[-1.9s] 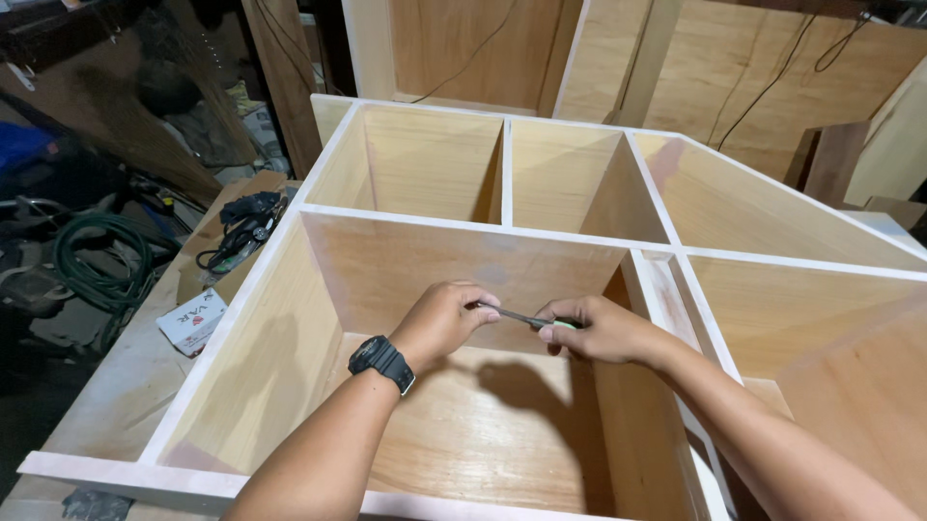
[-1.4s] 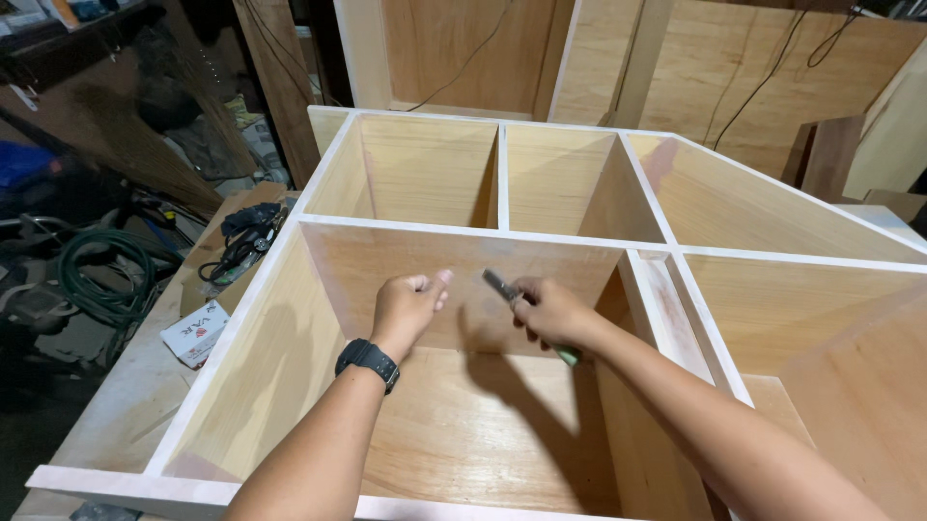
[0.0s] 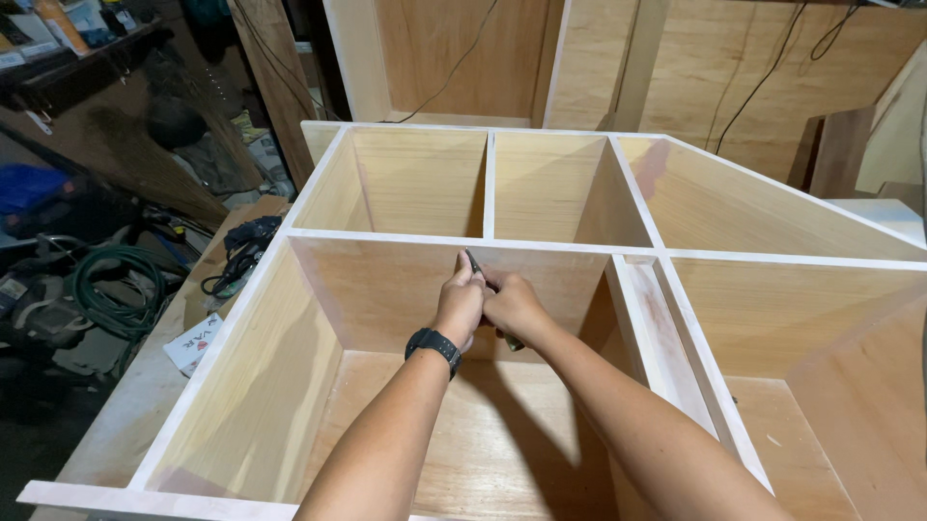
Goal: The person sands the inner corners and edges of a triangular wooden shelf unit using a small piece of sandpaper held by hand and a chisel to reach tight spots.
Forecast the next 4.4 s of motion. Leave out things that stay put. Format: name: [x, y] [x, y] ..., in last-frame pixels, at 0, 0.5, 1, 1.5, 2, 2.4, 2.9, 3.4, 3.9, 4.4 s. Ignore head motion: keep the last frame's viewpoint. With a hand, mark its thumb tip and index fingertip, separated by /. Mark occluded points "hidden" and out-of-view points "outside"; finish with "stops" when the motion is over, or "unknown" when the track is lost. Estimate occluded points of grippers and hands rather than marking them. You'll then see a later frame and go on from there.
green-handled chisel: [494, 297] [522, 306] [497, 297] [499, 299] [526, 308] [487, 296] [496, 299] [504, 302] [523, 304] [488, 295]
left hand: [479, 276]/[463, 250] [513, 287]/[500, 261] [487, 272]/[470, 253] [493, 277]/[479, 257] [522, 286]/[512, 269] [482, 276]/[469, 258] [490, 277]/[477, 261] [504, 279]/[490, 265] [518, 283]/[507, 268] [479, 271]/[457, 255]
right hand: [474, 290]/[467, 283] [502, 291]/[501, 290] [475, 293]/[473, 273] [474, 288]/[475, 275] [510, 287]/[505, 287] [468, 289]/[468, 272] [478, 290]/[475, 277] [484, 288]/[486, 280] [502, 291]/[500, 285] [474, 294]/[465, 283]

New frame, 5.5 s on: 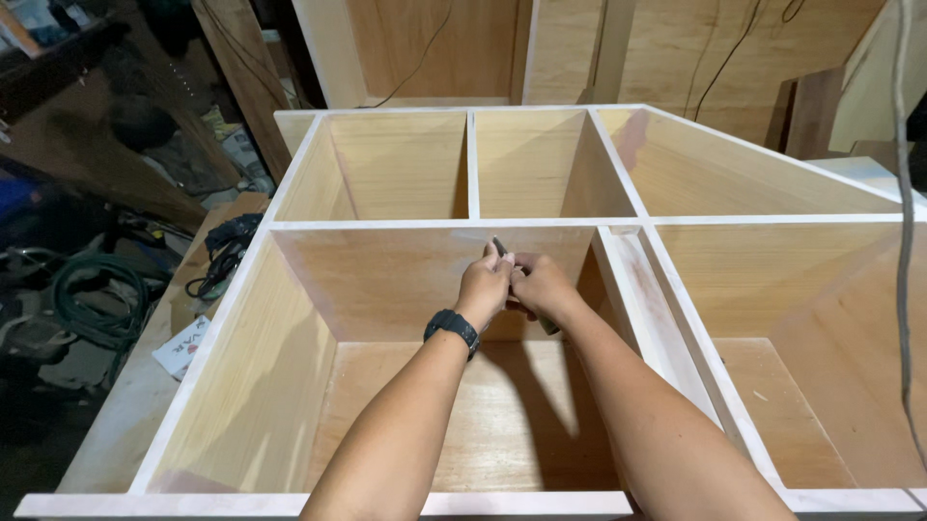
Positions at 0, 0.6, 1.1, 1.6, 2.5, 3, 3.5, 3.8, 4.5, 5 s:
green-handled chisel: [521, 279] [481, 276] [504, 270] [483, 270] [517, 272] [481, 271] [508, 273] [518, 270] [495, 266] [501, 269]
left hand: [516, 257]/[495, 244] [466, 261]/[446, 244] [495, 260]/[481, 246] [471, 260]/[449, 245] [503, 261]/[489, 249] [466, 264]/[445, 245] [497, 263]/[480, 249] [500, 266]/[483, 248] [480, 261]/[462, 242] [479, 273]/[462, 246]
right hand: [509, 272]/[498, 267] [469, 272]/[463, 259] [498, 271]/[489, 263] [478, 273]/[468, 265] [509, 276]/[501, 270] [477, 270]/[473, 265] [503, 269]/[500, 265] [510, 270]/[508, 264] [491, 267]/[489, 262] [494, 268]/[490, 262]

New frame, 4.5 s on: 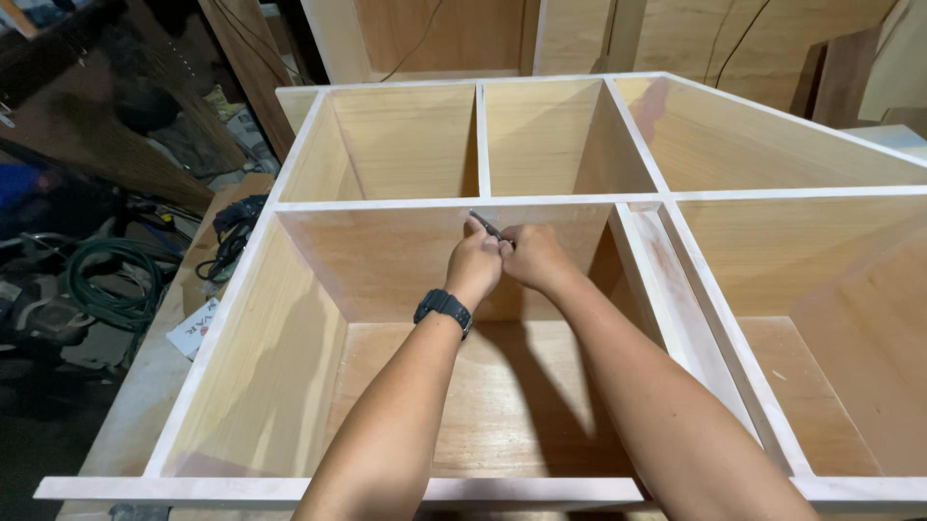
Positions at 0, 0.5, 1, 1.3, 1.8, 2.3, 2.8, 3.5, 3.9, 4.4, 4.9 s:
green-handled chisel: [508, 243] [514, 246] [509, 240] [536, 247] [494, 244] [505, 240] [525, 248] [521, 241] [551, 235] [521, 230] [501, 242]
left hand: [492, 238]/[474, 218] [492, 250]/[474, 222] [489, 241]/[468, 214] [515, 248]/[499, 220] [473, 250]/[454, 218] [492, 237]/[468, 214] [493, 250]/[484, 225] [503, 237]/[480, 214] [520, 254]/[514, 220] [468, 235]/[455, 220] [467, 244]/[450, 220]
right hand: [504, 244]/[501, 238] [507, 245]/[503, 239] [504, 239]/[501, 235] [531, 245]/[525, 242] [490, 245]/[487, 238] [505, 241]/[502, 236] [521, 248]/[518, 241] [517, 241]/[515, 237] [546, 238]/[545, 233] [519, 234]/[513, 224] [500, 251]/[490, 237]

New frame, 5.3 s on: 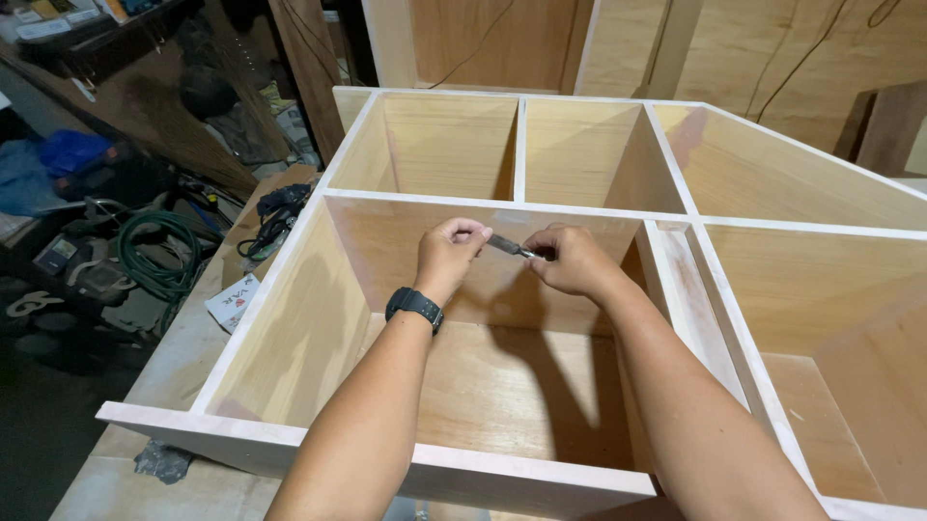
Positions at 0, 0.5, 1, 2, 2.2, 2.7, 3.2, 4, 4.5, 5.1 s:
green-handled chisel: [533, 256] [535, 252] [563, 228] [587, 222] [589, 222] [585, 227] [579, 229] [515, 258] [525, 254] [584, 261]
left hand: [486, 233]/[482, 227] [477, 231]/[485, 230] [479, 246]/[482, 244] [539, 234]/[518, 210] [540, 233]/[514, 215] [489, 229]/[482, 214] [504, 213]/[488, 209] [482, 266]/[467, 235] [521, 265]/[495, 237] [570, 287]/[561, 253]
right hand: [531, 262]/[523, 251] [533, 260]/[527, 250] [559, 233]/[556, 223] [581, 225]/[579, 220] [583, 226]/[582, 221] [578, 229]/[576, 223] [574, 231]/[571, 225] [509, 266]/[501, 254] [518, 258]/[507, 242] [584, 269]/[574, 257]

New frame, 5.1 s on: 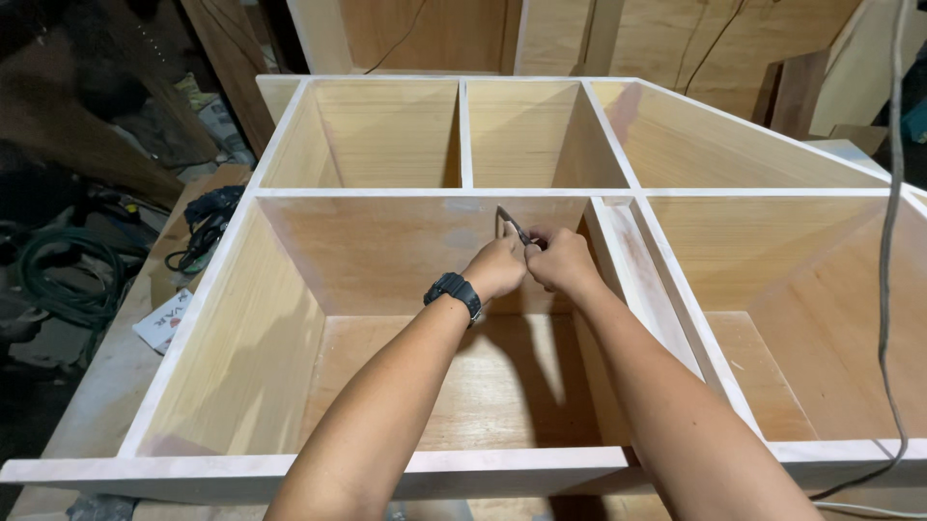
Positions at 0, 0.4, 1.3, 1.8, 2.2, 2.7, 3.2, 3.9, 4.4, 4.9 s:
green-handled chisel: [533, 242] [465, 245] [543, 249] [526, 265] [533, 254] [529, 254] [466, 258] [452, 246] [460, 252] [449, 249]
left hand: [521, 269]/[510, 235] [452, 267]/[434, 216] [511, 248]/[508, 230] [486, 214]/[481, 211] [482, 209]/[485, 211] [446, 207]/[449, 219] [432, 233]/[441, 248] [431, 266]/[442, 249] [432, 266]/[445, 248] [421, 271]/[430, 247]
right hand: [533, 250]/[523, 238] [462, 250]/[453, 238] [528, 257]/[536, 249] [520, 268]/[518, 256] [527, 258]/[525, 248] [527, 256]/[519, 254] [461, 237]/[463, 241] [449, 230]/[473, 216] [452, 240]/[473, 222] [445, 233]/[467, 220]

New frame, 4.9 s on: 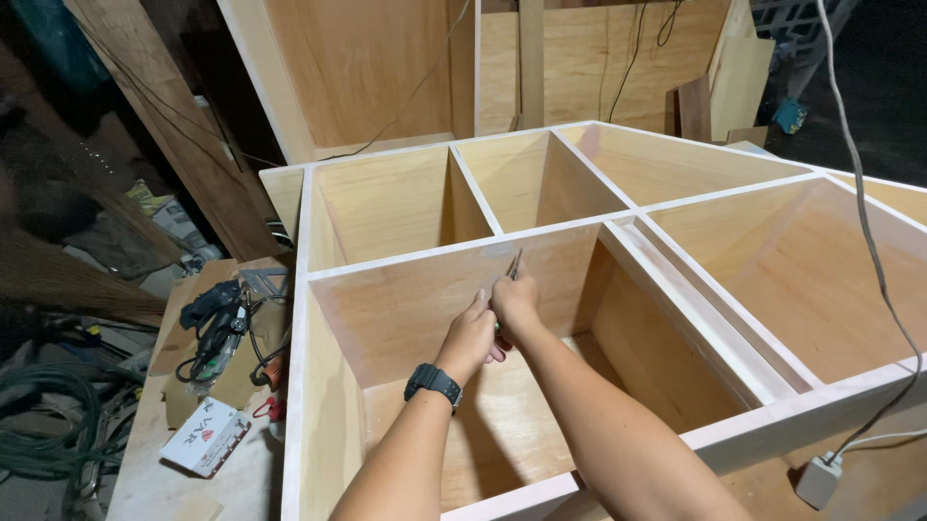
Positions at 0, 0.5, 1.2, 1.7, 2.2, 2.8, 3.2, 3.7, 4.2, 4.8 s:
green-handled chisel: [505, 294] [485, 301] [455, 319] [475, 317] [486, 310] [620, 366] outside outside outside outside
left hand: [492, 319]/[483, 297] [463, 307]/[477, 327] [412, 286]/[402, 292] [424, 271]/[416, 267] [425, 265]/[433, 267] [519, 271]/[523, 276] [704, 484]/[701, 487] outside outside outside
right hand: [501, 280]/[510, 266] [479, 279]/[483, 273] [444, 311]/[437, 295] [455, 311]/[440, 300] [467, 305]/[451, 296] [599, 344]/[583, 326] [705, 518]/[676, 493] outside outside outside

